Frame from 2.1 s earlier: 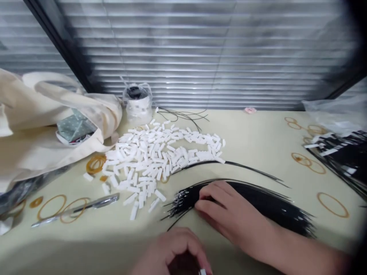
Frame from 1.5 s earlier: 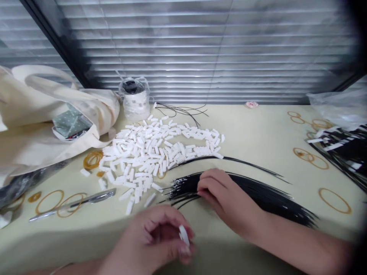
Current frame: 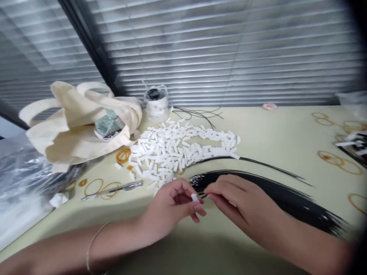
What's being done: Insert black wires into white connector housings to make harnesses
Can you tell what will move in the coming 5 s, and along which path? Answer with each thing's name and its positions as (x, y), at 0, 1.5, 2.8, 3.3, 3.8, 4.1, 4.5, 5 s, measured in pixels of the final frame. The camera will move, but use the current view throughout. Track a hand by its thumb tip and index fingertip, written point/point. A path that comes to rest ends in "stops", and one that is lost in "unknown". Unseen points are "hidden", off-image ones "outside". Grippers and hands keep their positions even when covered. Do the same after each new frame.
white connector housing: (195, 199) (198, 204) (199, 195) (200, 197) (202, 200) stops
thin black wire: (261, 200) (255, 204) (245, 162) (246, 166) (248, 168) (247, 171) stops
left hand: (205, 206)/(195, 201) (207, 212)/(197, 207) (203, 200)/(201, 196) (204, 204)/(202, 200) (206, 207)/(203, 204) (205, 205)/(204, 201) (206, 205)/(205, 201) (208, 206)/(205, 205)
right hand: (215, 194)/(208, 200) (211, 202)/(218, 215) (216, 192)/(214, 200) (215, 194)/(213, 202) (213, 197)/(212, 207) (222, 188)/(220, 195) (216, 196)/(215, 203) (214, 197)/(211, 209)

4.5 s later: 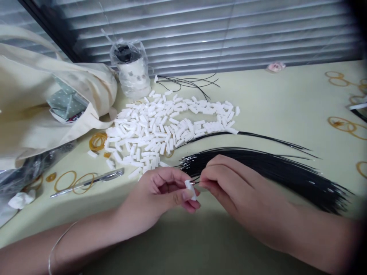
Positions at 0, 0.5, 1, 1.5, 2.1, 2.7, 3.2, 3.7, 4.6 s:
white connector housing: (191, 190) (190, 191) (173, 166) (178, 169) (186, 183) (187, 188) (177, 171) (183, 176) (188, 184)
thin black wire: (247, 148) (247, 147) (226, 134) (233, 132) (246, 144) (245, 148) (229, 134) hidden hidden
thin black wire: hidden hidden hidden (239, 174) (251, 179) (248, 180) (233, 148) hidden hidden
thin black wire: hidden hidden hidden hidden hidden hidden (233, 178) (248, 179) (247, 175)
left hand: (195, 194)/(194, 189) (197, 196)/(194, 194) (178, 165)/(175, 164) (182, 171)/(179, 169) (191, 184)/(188, 182) (194, 191)/(189, 188) (180, 172)/(176, 171) (186, 177)/(186, 174) (192, 185)/(191, 180)
right hand: (208, 182)/(206, 189) (204, 185)/(201, 197) (197, 178)/(196, 180) (209, 174)/(207, 183) (207, 174)/(204, 183) (204, 182)/(201, 192) (196, 184)/(196, 186) (207, 177)/(203, 183) (203, 182)/(206, 194)

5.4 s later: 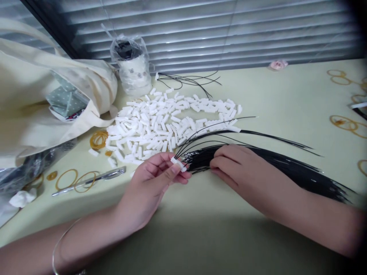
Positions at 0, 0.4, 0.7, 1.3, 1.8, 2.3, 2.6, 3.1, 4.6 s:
white connector housing: (178, 164) (180, 166) (178, 165) (182, 168) (181, 168) (181, 167) (184, 170) (186, 176) (187, 176)
thin black wire: (241, 166) (236, 165) (244, 162) (231, 167) (245, 168) (248, 175) (246, 172) (248, 174) (244, 149)
left hand: (181, 165)/(179, 162) (184, 166)/(182, 164) (182, 166)/(180, 163) (186, 170)/(181, 165) (186, 171)/(186, 167) (185, 168)/(183, 163) (188, 171)/(186, 168) (191, 177)/(188, 170) (191, 178)/(188, 171)
right hand: (215, 169)/(211, 170) (223, 167)/(218, 173) (228, 160)/(229, 168) (217, 176)/(210, 176) (221, 172)/(218, 175) (225, 174)/(243, 185) (220, 170)/(221, 176) (208, 181)/(212, 190) (218, 178)/(214, 190)

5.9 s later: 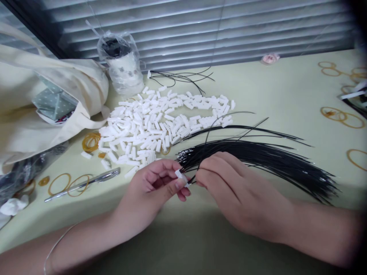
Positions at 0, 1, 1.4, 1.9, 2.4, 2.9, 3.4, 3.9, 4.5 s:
white connector housing: (182, 178) (182, 180) (182, 181) (183, 181) (197, 243) (197, 222) (192, 202) (186, 190) (185, 188)
thin black wire: hidden hidden hidden hidden hidden hidden (246, 135) (261, 169) (253, 174)
left hand: (187, 178)/(185, 171) (186, 183)/(186, 171) (187, 183)/(184, 172) (187, 184)/(184, 175) (187, 266)/(218, 257) (196, 229)/(214, 228) (199, 208)/(197, 198) (191, 191)/(190, 179) (190, 190)/(188, 178)
right hand: (204, 183)/(200, 186) (207, 182)/(203, 186) (208, 181)/(204, 184) (204, 188)/(200, 195) outside (228, 142)/(218, 135) (191, 137)/(194, 140) (222, 171)/(219, 176) (225, 173)/(224, 183)

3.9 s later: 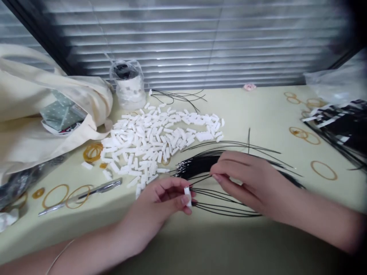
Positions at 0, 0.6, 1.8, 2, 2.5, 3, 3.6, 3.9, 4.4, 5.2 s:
thin black wire: (247, 176) (241, 180) (242, 181) (245, 181) (245, 182) (242, 182) (235, 175) (238, 173) (234, 173) (235, 172)
left hand: (192, 197)/(190, 187) (191, 197)/(189, 185) (193, 199)/(190, 193) (191, 196)/(188, 188) (193, 199)/(192, 190) (193, 201)/(194, 193) stops
right hand: (217, 178)/(215, 183) (220, 180)/(220, 189) (210, 186)/(205, 187) (215, 184)/(216, 185) (212, 189)/(210, 204) (214, 193)/(221, 209) (211, 203)/(205, 208) (201, 194)/(198, 193) (208, 195)/(204, 198) (213, 196)/(214, 208)

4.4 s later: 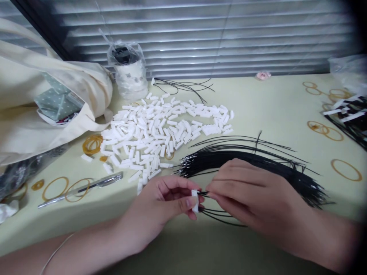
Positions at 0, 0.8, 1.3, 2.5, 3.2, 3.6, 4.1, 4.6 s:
thin black wire: (249, 172) (250, 170) (251, 200) hidden hidden hidden hidden hidden
left hand: (201, 200)/(201, 193) (202, 201)/(201, 191) (202, 199)/(201, 192) (200, 195)/(199, 188) (198, 195)/(196, 184) (197, 194)/(196, 183) (195, 197)/(196, 184) (194, 194)/(194, 188)
right hand: (217, 195)/(213, 198) (225, 197)/(223, 209) (206, 168)/(202, 169) (203, 180)/(217, 186) (200, 190)/(210, 189) (226, 182)/(220, 194) (215, 183)/(221, 196) (212, 186)/(227, 204)

